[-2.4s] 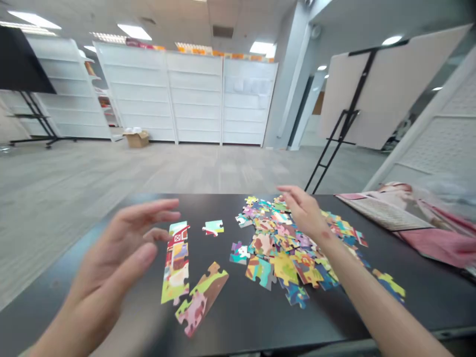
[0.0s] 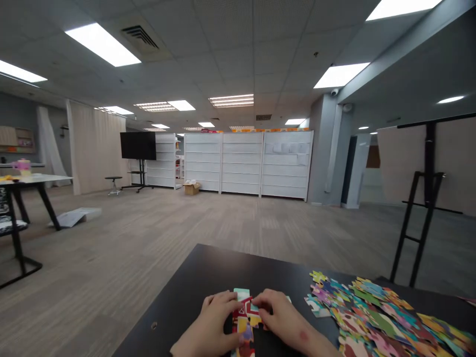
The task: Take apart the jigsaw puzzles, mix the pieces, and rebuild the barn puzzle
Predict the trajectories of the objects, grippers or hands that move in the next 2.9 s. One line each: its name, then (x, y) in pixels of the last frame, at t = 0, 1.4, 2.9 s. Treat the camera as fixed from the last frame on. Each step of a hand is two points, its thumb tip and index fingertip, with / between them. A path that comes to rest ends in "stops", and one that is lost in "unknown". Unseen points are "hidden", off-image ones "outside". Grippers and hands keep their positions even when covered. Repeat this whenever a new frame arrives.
red and brown barn wall puzzle piece: (254, 314) (272, 330) (272, 330)
left hand: (243, 347)/(247, 308) (254, 352)/(261, 330) (242, 347)/(257, 324)
right hand: (265, 312)/(253, 310) (292, 322)/(277, 298) (290, 318)/(280, 318)

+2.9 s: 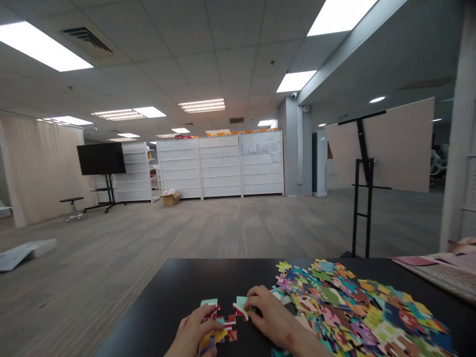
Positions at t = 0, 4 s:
right hand: (252, 312)/(243, 316) outside/(359, 325)

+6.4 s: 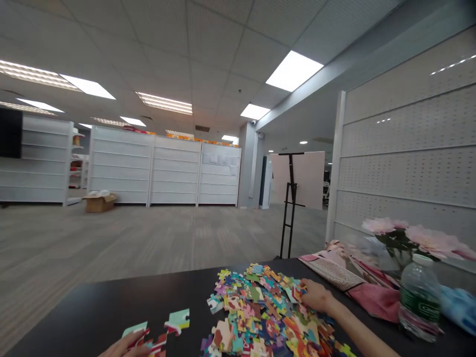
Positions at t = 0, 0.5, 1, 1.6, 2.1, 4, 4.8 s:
mint sky puzzle piece with red roof edge: (178, 321) (178, 321) hidden hidden (179, 310) (173, 316) (173, 316)
barn roof peak puzzle piece: (303, 289) (290, 285) (166, 314) (157, 323) (159, 327) (152, 324) (152, 324)
right hand: (295, 291)/(298, 288) (279, 278)/(289, 282) (165, 312)/(170, 306) (163, 311)/(169, 309) (179, 312)/(172, 299) unknown

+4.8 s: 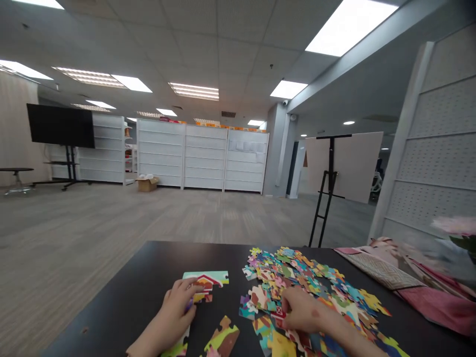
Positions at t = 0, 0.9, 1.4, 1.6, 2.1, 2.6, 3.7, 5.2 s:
barn window puzzle piece: (284, 308) (223, 282) (212, 283) (219, 285) (216, 282) stops
green foliage puzzle piece: hidden hidden (224, 268) (227, 270) (243, 286) (246, 280) (242, 276) (242, 281)
left hand: (188, 310)/(207, 292) (202, 312)/(214, 286) (209, 313)/(217, 294) (211, 313)/(223, 296) (213, 317)/(223, 296) (210, 324)/(222, 296) (204, 312)/(215, 302) (191, 302)/(204, 285)
right hand: (289, 326)/(292, 321) (237, 277)/(232, 279) (231, 273)/(221, 267) (233, 276)/(224, 271) (248, 263)/(246, 271) (248, 288)/(244, 283) (227, 313)/(218, 296) (243, 276)/(237, 275)

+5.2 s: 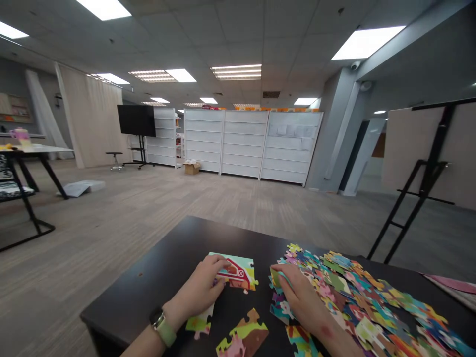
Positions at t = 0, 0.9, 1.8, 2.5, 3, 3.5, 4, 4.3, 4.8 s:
joined pink pig and grass puzzle section: (242, 338) (234, 342) (246, 325) (246, 325) (247, 318) (248, 312) (246, 311) (244, 312) (242, 315)
pink and brown puzzle piece: hidden hidden (356, 354) (367, 331) (230, 284) (217, 306) (225, 310) (223, 313) (220, 315)
left hand: (220, 282)/(234, 269) (207, 305)/(224, 283) (210, 279)/(219, 270) (213, 280)/(223, 268) (233, 295)/(221, 291) (211, 304)/(228, 288) (221, 327)/(225, 310) (218, 333)/(222, 317) (216, 326)/(224, 314)
right hand: (279, 273)/(271, 270) (244, 348)/(234, 348) (338, 318)/(325, 302) (363, 342)/(349, 319) (235, 315)/(231, 272) (244, 322)/(244, 309) (250, 322)/(239, 299) (241, 323)/(231, 309) (240, 325)/(231, 312)

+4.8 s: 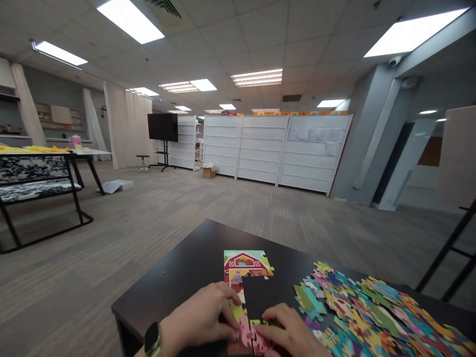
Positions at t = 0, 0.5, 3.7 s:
joined pink pig and grass puzzle section: (264, 338) (266, 339) outside
pink and brown puzzle piece: (242, 335) (242, 335) (202, 352)
left hand: (238, 346)/(247, 335) outside/(244, 345) (212, 355)/(232, 303)
right hand: (265, 351)/(254, 333) (263, 353)/(255, 335) outside/(279, 356)

